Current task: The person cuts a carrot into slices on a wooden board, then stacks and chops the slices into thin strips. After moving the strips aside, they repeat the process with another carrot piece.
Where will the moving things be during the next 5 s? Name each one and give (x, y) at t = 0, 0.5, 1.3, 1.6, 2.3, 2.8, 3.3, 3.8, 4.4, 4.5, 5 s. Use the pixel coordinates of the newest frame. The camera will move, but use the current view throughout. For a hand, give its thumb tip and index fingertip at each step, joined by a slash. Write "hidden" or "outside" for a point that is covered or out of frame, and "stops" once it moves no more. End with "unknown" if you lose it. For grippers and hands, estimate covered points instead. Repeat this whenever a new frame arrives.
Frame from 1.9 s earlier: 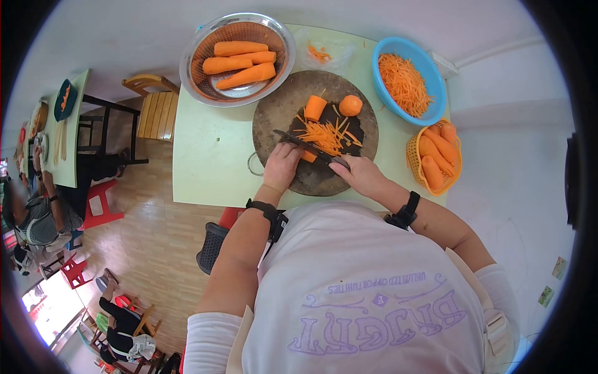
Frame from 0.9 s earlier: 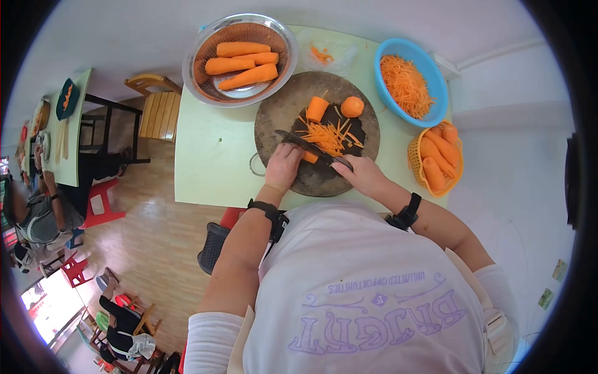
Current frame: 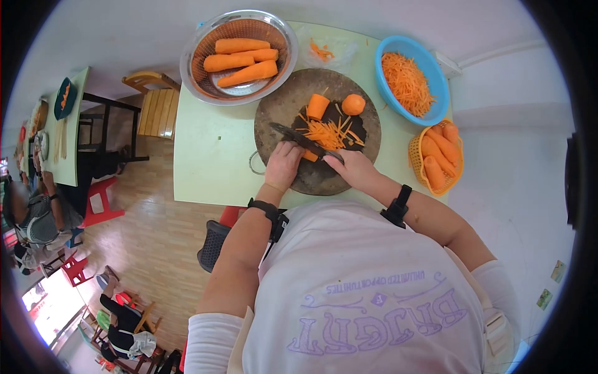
right hand: (325, 159)/(332, 158) (336, 165)/(338, 161) (332, 164)/(339, 163) (325, 159)/(331, 156) (336, 167)/(342, 164) (328, 159)/(333, 157) (335, 167)/(340, 165) (334, 167)/(339, 165) (325, 161)/(330, 158) (330, 165)/(335, 161) (333, 172)/(343, 170)

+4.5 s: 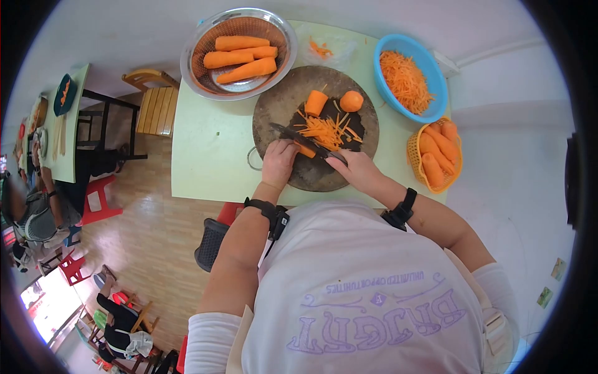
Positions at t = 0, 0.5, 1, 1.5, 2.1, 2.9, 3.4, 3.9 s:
right hand: (328, 160)/(333, 156) (331, 167)/(341, 166) (323, 161)/(334, 163) (331, 165)/(339, 164) (331, 165)/(341, 166) (332, 162)/(336, 160) (331, 165)/(339, 166) (322, 160)/(333, 162)

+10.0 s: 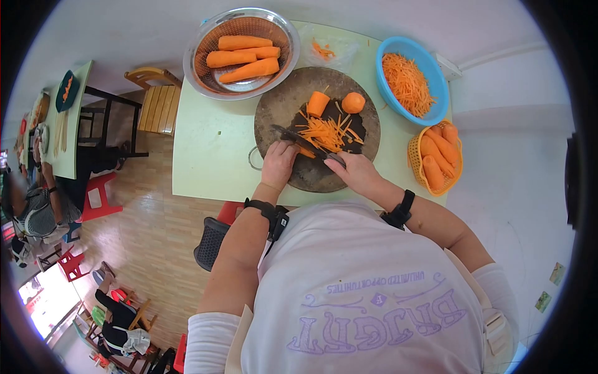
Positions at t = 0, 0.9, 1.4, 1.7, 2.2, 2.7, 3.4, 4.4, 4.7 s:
dark-bladed cleaver: (307, 144) (311, 144) (310, 145) (308, 142) (319, 137) (322, 136) (318, 141) stops
right hand: (327, 163)/(337, 164) (331, 162)/(337, 160) (330, 163)/(337, 165) (326, 162)/(335, 164) (341, 155)/(345, 155) (344, 146)/(352, 156) (340, 158)/(345, 159) (339, 164)/(345, 163) (338, 166)/(344, 164)

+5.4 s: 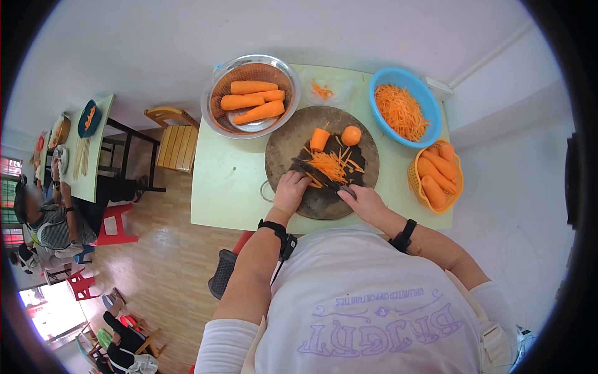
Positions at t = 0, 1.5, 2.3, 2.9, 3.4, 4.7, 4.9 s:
right hand: (340, 194)/(348, 196) (337, 188)/(340, 188) (337, 192)/(346, 195) (336, 188)/(341, 187) stops

